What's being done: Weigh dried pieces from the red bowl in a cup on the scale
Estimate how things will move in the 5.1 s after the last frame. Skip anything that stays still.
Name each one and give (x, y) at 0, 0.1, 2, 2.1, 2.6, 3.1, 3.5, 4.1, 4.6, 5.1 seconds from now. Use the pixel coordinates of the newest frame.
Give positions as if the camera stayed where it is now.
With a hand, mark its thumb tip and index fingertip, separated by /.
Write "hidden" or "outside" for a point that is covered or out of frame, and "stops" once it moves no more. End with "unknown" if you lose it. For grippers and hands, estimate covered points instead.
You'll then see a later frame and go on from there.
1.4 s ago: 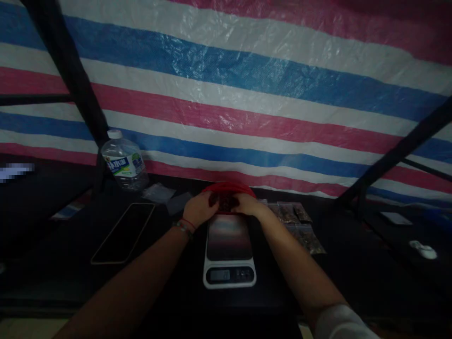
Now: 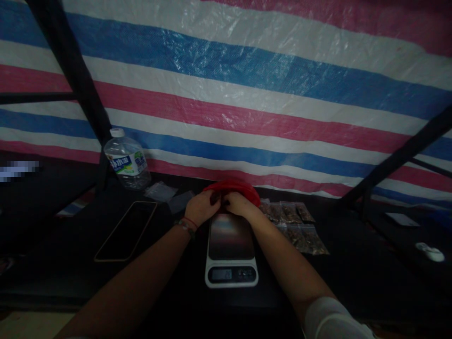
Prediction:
left hand: (220, 199)/(216, 196) (220, 199)/(215, 197) (214, 194)/(209, 189) (215, 195)/(209, 190) (214, 196)/(209, 191) (218, 198)/(211, 195) (221, 202)/(216, 197) stops
right hand: (226, 206)/(221, 208) (226, 206)/(222, 208) (219, 204)/(213, 202) (220, 205)/(214, 204) (219, 204)/(213, 203) (223, 201)/(218, 201) (223, 194)/(216, 192) (227, 209)/(223, 206) (227, 205)/(225, 207) (228, 199)/(223, 199)

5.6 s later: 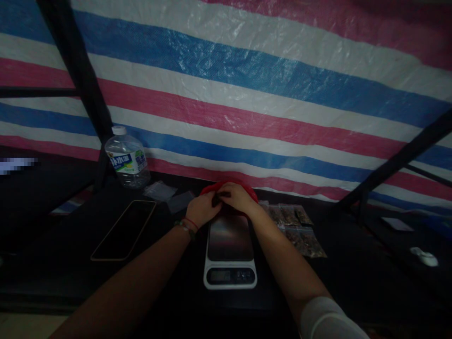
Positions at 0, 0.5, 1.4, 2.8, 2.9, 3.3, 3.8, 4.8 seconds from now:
small clear cup: (216, 200) (216, 198) (213, 196) (217, 200) (217, 200) (218, 199) (219, 200) (233, 226)
left hand: (221, 203)/(216, 198) (220, 201)/(218, 192) (216, 197)/(213, 188) (221, 203)/(220, 192) (221, 202)/(220, 192) (222, 203)/(221, 192) (222, 204)/(221, 193) (217, 205)/(219, 199)
right hand: (221, 197)/(215, 196) (223, 193)/(216, 193) (223, 207)/(217, 206) (224, 194)/(216, 193) (223, 194)/(217, 192) (224, 190)/(221, 192) (228, 187)/(223, 187) (242, 186)/(233, 184)

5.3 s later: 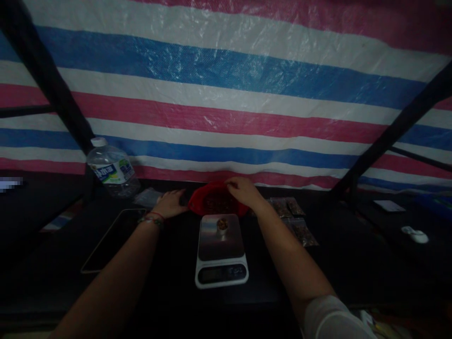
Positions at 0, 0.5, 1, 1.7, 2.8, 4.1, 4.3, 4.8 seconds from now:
small clear cup: (222, 225) (222, 225) (222, 225) (222, 225) (224, 197) (220, 233) stops
small clear zip bag: (182, 199) (195, 192) (208, 199) (207, 202) (210, 202) (196, 211) (191, 228) (191, 228)
right hand: (229, 186)/(222, 185) (216, 195)/(207, 194) (208, 205)/(207, 201) (214, 193)/(208, 197) (220, 206)/(217, 192) (232, 203)/(225, 199) (227, 208)/(223, 204) (227, 209)/(222, 209)

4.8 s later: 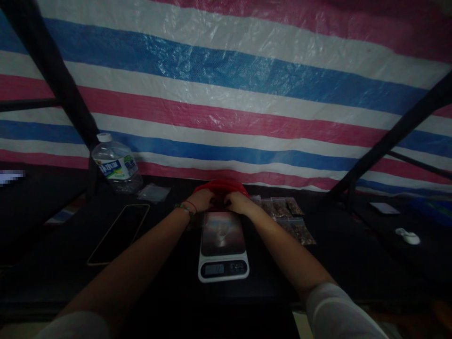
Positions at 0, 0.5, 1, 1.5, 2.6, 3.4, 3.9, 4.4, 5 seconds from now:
small clear cup: (222, 230) (222, 230) (222, 230) (222, 230) (208, 198) (211, 201) (221, 230) stops
left hand: (215, 204)/(216, 205) (213, 202)/(213, 205) (218, 204)/(221, 204) (219, 205)/(219, 207) (215, 203)/(215, 196) (216, 208)/(217, 200) (217, 202)/(218, 205) (213, 205)/(214, 206) (221, 208)/(223, 208)
right hand: (228, 207)/(224, 206) (220, 205)/(216, 206) (223, 207)/(220, 202) (222, 210)/(219, 205) (215, 196)/(210, 196) (226, 191)/(216, 193) (219, 206)/(215, 204) (224, 209)/(220, 205) (220, 208)/(217, 208)

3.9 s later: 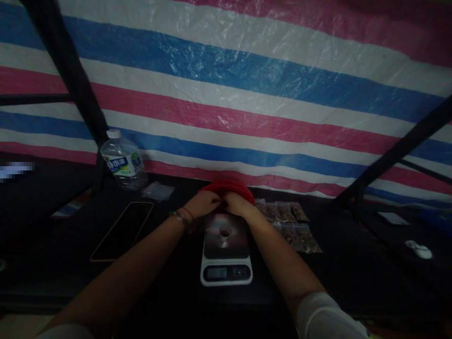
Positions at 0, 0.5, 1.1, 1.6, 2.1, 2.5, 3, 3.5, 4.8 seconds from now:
left hand: (221, 204)/(222, 206) (216, 206)/(217, 207) (225, 210)/(227, 210) (219, 201)/(224, 203) (219, 190)/(219, 193) (226, 199)/(229, 198) (228, 225)/(230, 227) unknown
right hand: (223, 207)/(218, 205) (228, 211)/(223, 207) (224, 209)/(220, 209) (224, 210)/(222, 209) (226, 208)/(222, 207) (225, 207)/(223, 207) (225, 210)/(223, 209) (237, 198)/(232, 198) (228, 207)/(225, 206)

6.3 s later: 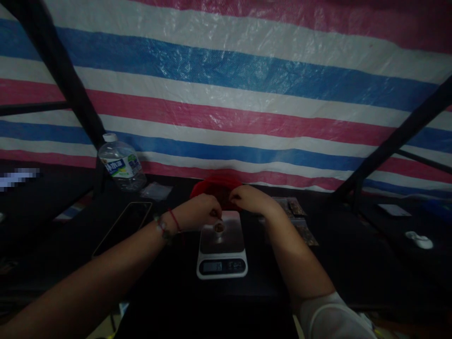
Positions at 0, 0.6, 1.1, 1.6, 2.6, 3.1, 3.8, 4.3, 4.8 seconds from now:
small clear cup: (219, 228) (219, 228) (219, 228) (219, 228) (219, 228) (219, 226) (219, 218) stops
small clear zip bag: (191, 224) (191, 224) (191, 224) (191, 224) (191, 224) (191, 224) (191, 224) (195, 220) (192, 187)
left hand: (218, 219)/(219, 221) (221, 228)/(224, 231) (221, 197)/(223, 199) (224, 199)/(226, 202) (224, 215)/(227, 217) (223, 224)/(225, 228) (209, 218)/(212, 211) (201, 233)/(208, 218) (199, 191)/(197, 178)
right hand: (235, 201)/(228, 205) (238, 196)/(232, 200) (223, 195)/(220, 196) (228, 192)/(225, 193) (229, 197)/(226, 195) (229, 194)/(227, 194) (225, 206)/(218, 204) (220, 215)/(215, 219) (224, 176)/(218, 177)

